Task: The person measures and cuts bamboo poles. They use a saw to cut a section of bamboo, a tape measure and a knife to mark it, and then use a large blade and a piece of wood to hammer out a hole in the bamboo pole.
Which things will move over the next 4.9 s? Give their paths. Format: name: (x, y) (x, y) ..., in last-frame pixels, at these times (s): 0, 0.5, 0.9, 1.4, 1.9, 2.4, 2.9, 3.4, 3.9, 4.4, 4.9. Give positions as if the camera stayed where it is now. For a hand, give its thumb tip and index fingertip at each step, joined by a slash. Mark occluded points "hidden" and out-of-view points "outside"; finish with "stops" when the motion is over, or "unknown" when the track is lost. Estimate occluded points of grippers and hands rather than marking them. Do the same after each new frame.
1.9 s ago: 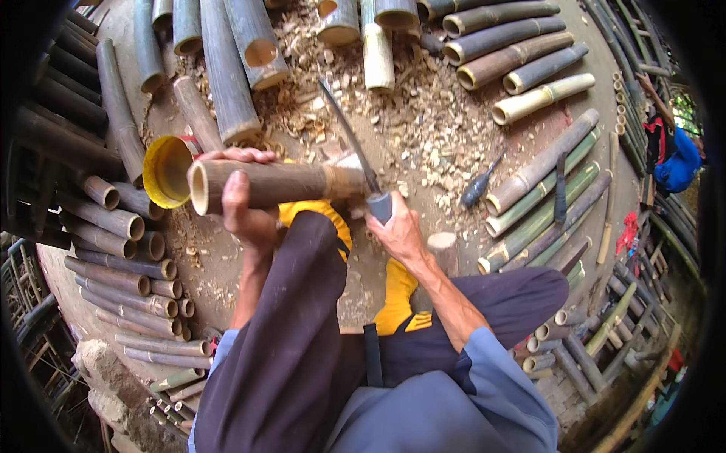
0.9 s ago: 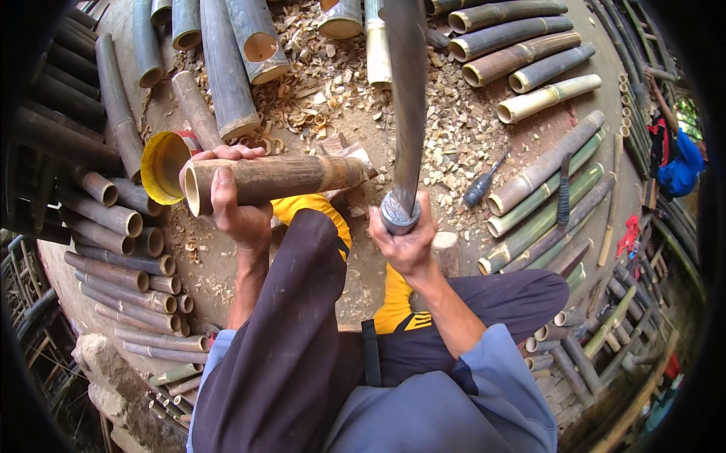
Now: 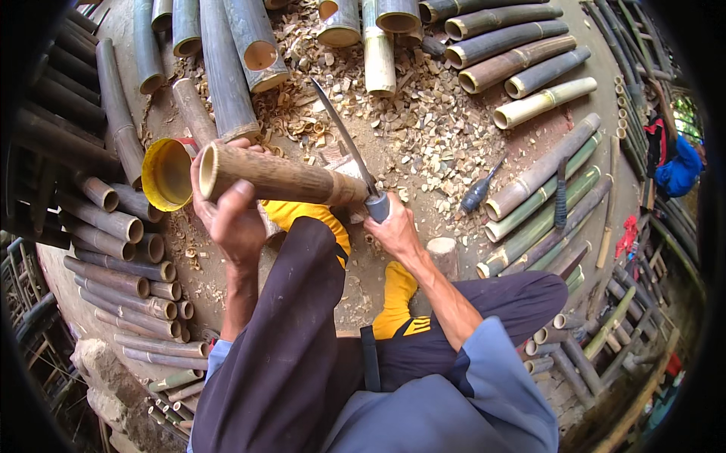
short brown bamboo tube: (284, 180) (273, 199) (276, 189) (298, 150) (201, 185) (282, 177) (275, 168) (269, 181) (264, 177) (267, 188) (258, 179)
machete with grey handle: (356, 156) (358, 142) (365, 145) (382, 141) (376, 150) (351, 151) (358, 143) (398, 136) (374, 159) (344, 148) (347, 140)
left hand: (234, 188)/(217, 145) (222, 203)/(195, 177) (235, 194)/(206, 154) (297, 161)/(284, 148) (134, 187)/(132, 141) (249, 156)/(226, 136) (239, 154)/(220, 127) (239, 179)/(216, 136) (211, 169)/(197, 144) (222, 205)/(204, 160) (212, 167)/(196, 143)
right hand: (367, 212)/(377, 203) (368, 216)/(380, 206) (371, 219)/(383, 208) (375, 220)/(385, 209) (379, 232)/(396, 211) (365, 215)/(381, 202) (367, 211)/(382, 201) (365, 214)/(381, 201) (360, 210)/(377, 194) stops

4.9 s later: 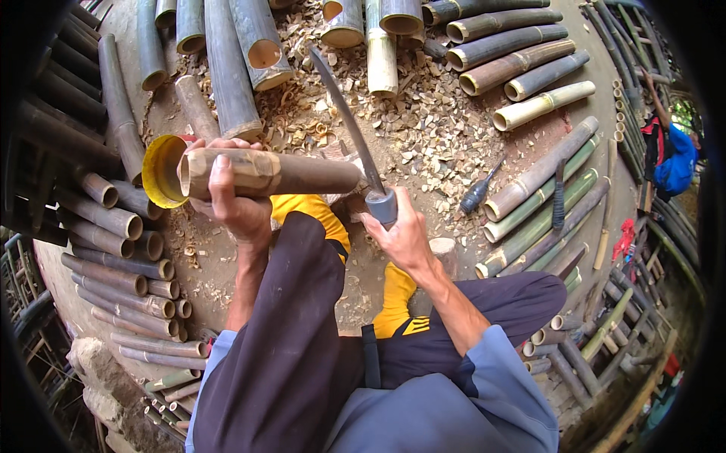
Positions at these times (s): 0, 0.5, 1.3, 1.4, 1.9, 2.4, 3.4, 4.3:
short brown bamboo tube: (272, 174) (271, 178) (277, 177) (281, 176) (290, 174) (295, 183) (286, 175) (284, 178)
machete with grey handle: (357, 142) (375, 133) (358, 134) (408, 138) (362, 147) (358, 154) (398, 141) (357, 142)
left hand: (227, 160)/(211, 136) (225, 170)/(209, 146) (222, 160)/(206, 143) (225, 161)/(210, 145) (252, 164)/(231, 134) (269, 189)/(249, 143) (243, 165)/(223, 136) (223, 183)/(206, 154)

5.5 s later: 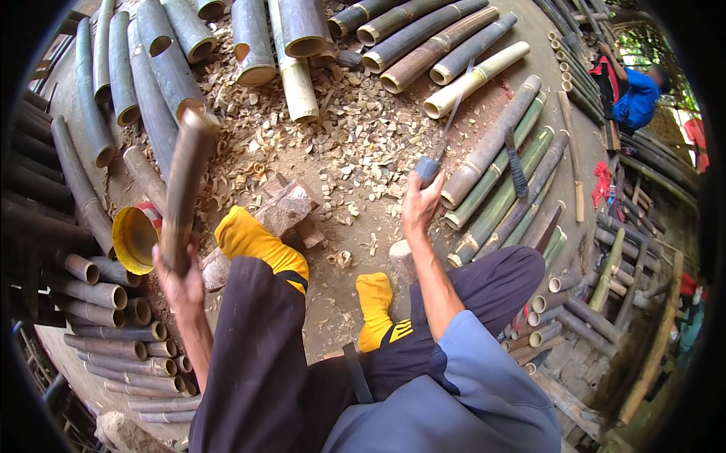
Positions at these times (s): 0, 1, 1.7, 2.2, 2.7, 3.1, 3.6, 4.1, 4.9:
short brown bamboo tube: (186, 187) (235, 137) (235, 137) (249, 124) (271, 116) (299, 124) (421, 102) stops
machete with grey handle: (446, 134) (473, 119) stops
long pale notched wood block: (273, 219) (251, 252) (205, 349) (205, 341) stops
small dark notched wood block: (306, 230) (306, 230) (277, 208) (267, 223) (267, 223) (291, 212) (259, 228) (257, 229) (262, 233)
pale green bamboo pole: (478, 78) (478, 78) (478, 78) (478, 78) (478, 78) (478, 78) (480, 78) (475, 94) (212, 238)
left hand: (152, 244)/(168, 231) (242, 255)/(218, 229) (226, 361)/(195, 341) (200, 177)/(206, 174) (242, 211)/(234, 184) (275, 201)/(279, 173) (248, 256)/(229, 243) (246, 258)/(226, 245) (262, 253)/(243, 249)
right hand: (412, 171)/(426, 169) (360, 100)/(363, 86) (299, 221)/(313, 175) (271, 167)/(280, 130) (304, 143)/(303, 128) (338, 155)/(342, 126) (417, 115)/(428, 96) (462, 99)/(447, 100) (302, 231)/(284, 204)

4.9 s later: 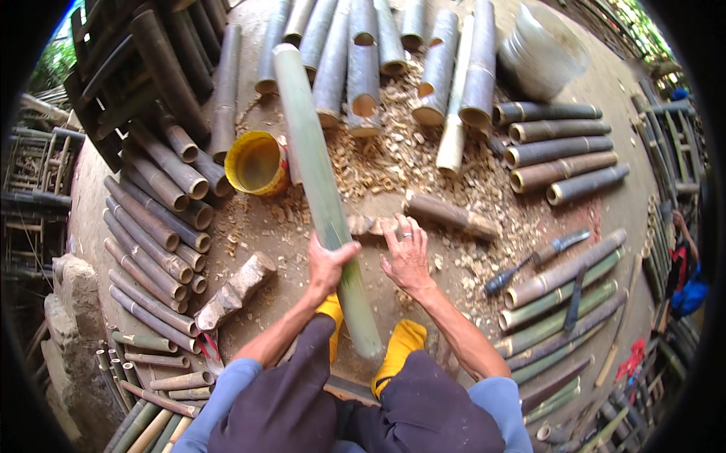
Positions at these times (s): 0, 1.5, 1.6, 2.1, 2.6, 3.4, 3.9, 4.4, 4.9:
small dark notched wood block: (372, 226) (404, 211) stops
pale green bamboo pole: (326, 204) (389, 235) (391, 236) (388, 244) (395, 236) (510, 208) (508, 164) (517, 147) (517, 147)
small knife with black wrapped handle: (574, 301) (574, 301) (574, 301) (574, 301) (574, 301) (574, 301) (574, 301) (576, 289) (528, 329)
left hand: (353, 244)/(338, 232) (370, 220)/(364, 207) (372, 201)/(366, 190) (390, 137)/(388, 148) (385, 281)/(382, 256) (399, 276)/(397, 258) (348, 279)/(347, 270) (370, 288)/(371, 276) (480, 306)/(504, 289)
right hand: (390, 252)/(392, 222) (383, 282)/(398, 270) (382, 286)/(397, 275) (378, 302)/(391, 289) (378, 299)/(388, 277) (463, 228)/(473, 223) (513, 190)/(518, 190) (563, 303)/(576, 299) (509, 337)/(524, 336)

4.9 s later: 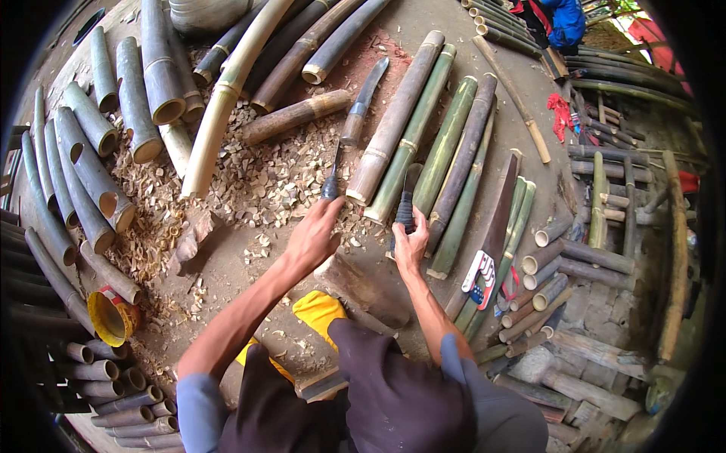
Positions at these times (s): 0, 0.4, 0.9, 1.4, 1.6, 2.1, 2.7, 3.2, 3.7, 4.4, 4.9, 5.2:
long grey-brown bamboo pole: (396, 116) (398, 110) (358, 171) (147, 257) (154, 277) (94, 215) (124, 284) (61, 308) (209, 279) (219, 290) (200, 293) (200, 293)
small knife with black wrapped handle: (406, 202) (418, 185) (410, 194) stops
left hand: (334, 234)/(339, 199) (365, 181)/(373, 153) (306, 316)/(303, 280) (190, 285)/(183, 262) (182, 290)/(184, 275) (105, 252)/(91, 227) (131, 320)/(108, 309) (44, 323)/(26, 259) (223, 242)/(219, 223) (254, 292)/(243, 286) (250, 386)/(237, 381) (292, 397)/(268, 392)
right hand: (398, 224)/(413, 207) (421, 209)/(428, 185) (357, 169)/(343, 171) (243, 331)/(230, 282) (241, 337)/(235, 298) (209, 241)/(177, 200) (198, 332)/(183, 270) (160, 324)/(141, 264) (295, 326)/(280, 260) (302, 304)/(300, 290) (357, 291)/(352, 279) (307, 298)/(295, 291)

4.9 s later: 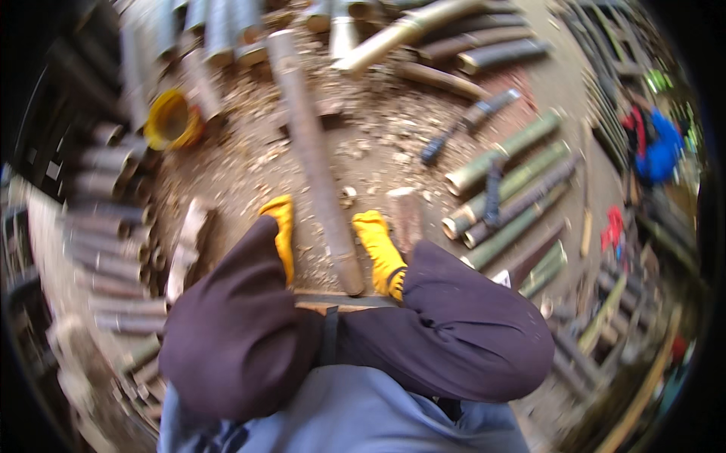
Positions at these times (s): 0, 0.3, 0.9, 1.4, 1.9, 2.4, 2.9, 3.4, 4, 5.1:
small knife with black wrapped handle: (492, 193) (492, 193) (492, 193) (492, 193) (492, 193) (503, 197) (481, 196) (401, 200) (353, 189) (357, 201)
orange and black tape measure: hidden (265, 296) (173, 216) (310, 133) (304, 210) (319, 160) (320, 175) (337, 227) stops
left hand: (244, 268)/(236, 257) (276, 301)/(258, 284) (156, 204)/(172, 200) (311, 154)/(315, 108) (315, 189)/(318, 199) (313, 138)/(326, 138) (312, 154)/(324, 156) (332, 201)/(343, 211) stops
right hand: (405, 245)/(410, 233) (366, 223)/(361, 210) (429, 242)/(432, 230) (361, 175)/(362, 151) (504, 163)/(508, 157) (496, 215)/(511, 200) (470, 201)/(478, 197) (394, 201)/(394, 190) (365, 198)/(364, 183) (372, 207)/(367, 192)

